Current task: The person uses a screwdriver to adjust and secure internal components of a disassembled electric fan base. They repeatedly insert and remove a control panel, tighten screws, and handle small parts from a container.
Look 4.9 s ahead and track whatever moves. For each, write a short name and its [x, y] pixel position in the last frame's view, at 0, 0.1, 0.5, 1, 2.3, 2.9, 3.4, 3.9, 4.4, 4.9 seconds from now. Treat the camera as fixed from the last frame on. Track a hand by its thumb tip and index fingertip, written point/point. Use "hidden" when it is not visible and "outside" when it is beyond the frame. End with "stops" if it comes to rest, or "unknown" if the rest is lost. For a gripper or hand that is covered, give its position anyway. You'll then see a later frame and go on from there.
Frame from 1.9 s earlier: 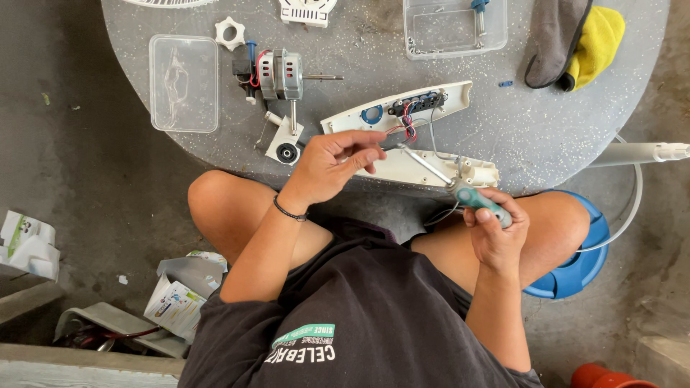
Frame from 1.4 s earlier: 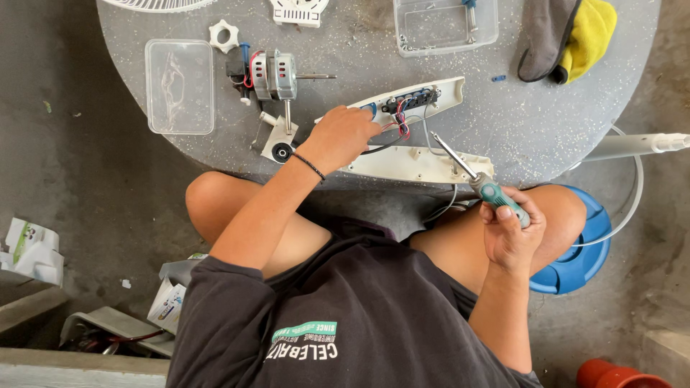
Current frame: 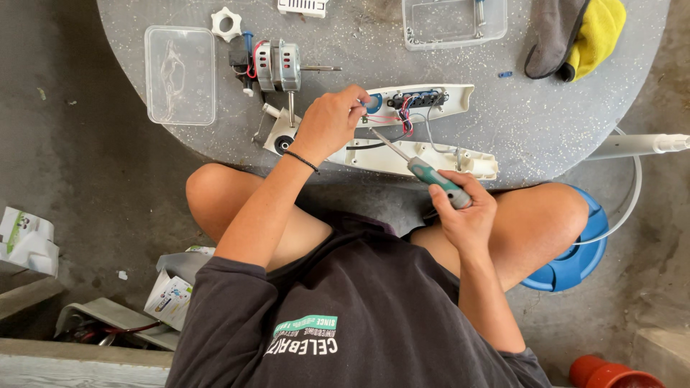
green and grey screwdriver: [420, 169] [416, 170] [409, 162] [409, 161] [412, 180] [417, 180] [419, 179] [424, 176] [418, 172] [415, 171]
left hand: [362, 109]/[363, 102] [361, 110]/[364, 102] [362, 109]/[362, 102] [364, 109]/[363, 101] [367, 128]/[366, 100] [379, 128]/[379, 108] [376, 132]/[380, 120] [342, 112]/[347, 85] [352, 107]/[346, 101] [354, 106]/[352, 104]
right hand: [434, 188]/[441, 173] [428, 187]/[435, 172] [421, 180]/[430, 165] [420, 178]/[430, 164] [416, 201]/[433, 191] [420, 202]/[436, 193] [424, 202]/[442, 190] [431, 198]/[444, 185] [426, 192]/[439, 180] [424, 193]/[436, 179]

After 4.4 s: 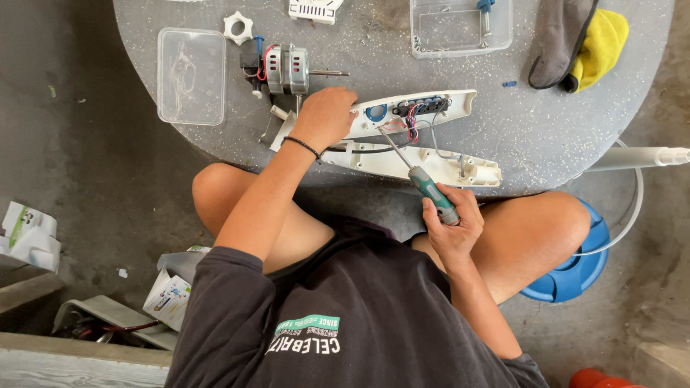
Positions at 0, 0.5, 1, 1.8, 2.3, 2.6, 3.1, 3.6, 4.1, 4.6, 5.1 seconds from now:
green and grey screwdriver: [419, 178] [416, 177] [415, 180] [416, 177] [420, 170] [418, 170] [414, 167] stops
white housing half with switch panel: [401, 112] [398, 113] [397, 112] [402, 103] [404, 97] stops
left hand: [355, 114]/[350, 109] [357, 114]/[355, 112] [362, 121]/[357, 118] [365, 125]/[363, 121] [372, 123]/[363, 113] [374, 122]/[362, 112] [375, 120]/[360, 114] [372, 122]/[362, 113] [373, 130]/[363, 113] stops
right hand: [427, 198]/[440, 186] [425, 199]/[438, 185] [425, 202]/[437, 188] [422, 202]/[447, 192] [428, 187]/[449, 179] [424, 190]/[443, 180] [418, 186]/[438, 170] [423, 181]/[441, 173] stops

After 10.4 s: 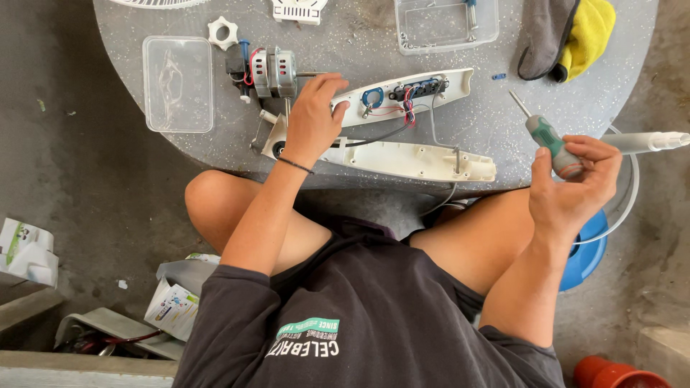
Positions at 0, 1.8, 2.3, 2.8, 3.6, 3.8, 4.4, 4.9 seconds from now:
green and grey screwdriver: [542, 131] hidden hidden [540, 91] stops
white housing half with forked end: [408, 161] [408, 161] [408, 161] [408, 161] [433, 129] stops
grey power cord: [437, 142] [437, 142] [437, 142] [437, 142] [437, 142] [437, 142] [482, 133] [490, 135]
left hand: [347, 104]/[344, 86] [408, 137]/[403, 125] unknown

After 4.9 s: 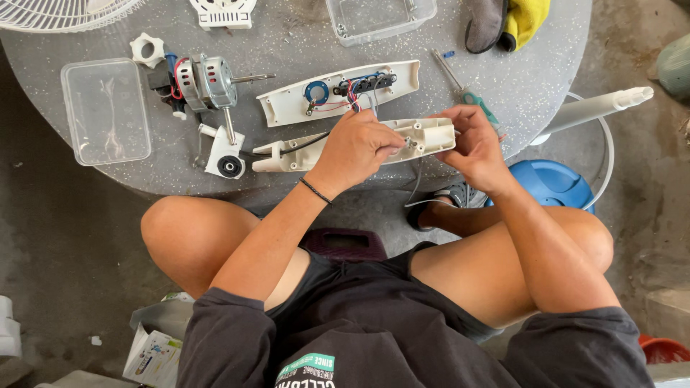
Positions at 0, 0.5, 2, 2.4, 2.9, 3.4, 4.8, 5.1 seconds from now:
white housing half with forked end: [361, 144] [351, 143] [345, 132] stops
small blue plastic clamp: [448, 54] [448, 54] [448, 54] [448, 54] [448, 54] [448, 46] [446, 107] [432, 114]
grey power cord: [405, 141] [396, 136] [392, 128] stops
left hand: [393, 150]/[400, 145] [397, 153]/[391, 148] [379, 148]/[391, 127] stops
right hand: [437, 152]/[446, 116] [431, 150]/[432, 118] [436, 135]/[436, 97] [451, 129]/[448, 110] [476, 85]/[475, 74] [456, 58]/[452, 46] [453, 101]/[443, 94] [440, 110]/[433, 104]

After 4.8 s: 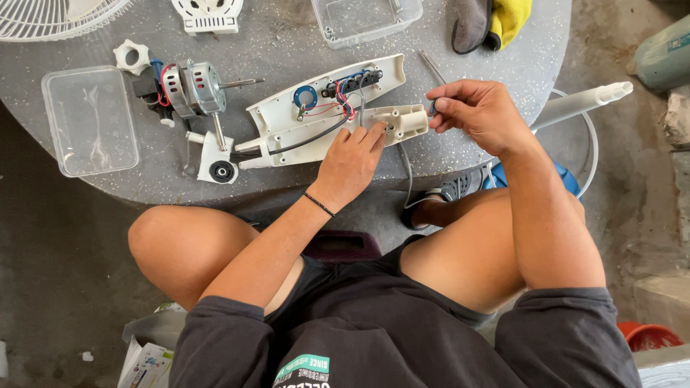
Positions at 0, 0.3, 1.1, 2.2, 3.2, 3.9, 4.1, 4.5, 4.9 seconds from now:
small blue plastic clamp: [433, 107] [420, 114] [387, 129] [386, 122] [403, 116] [385, 130] [382, 128] stops
grey power cord: [382, 124] [382, 125] [367, 122] [363, 117] stops
right hand: [441, 101]/[430, 95] [428, 110]/[421, 105] [391, 117]/[393, 117] [391, 133]/[405, 131] [417, 113]/[414, 118] [400, 125]/[389, 123] [392, 118]/[391, 118] [390, 118]/[395, 123] [395, 122]/[393, 118]

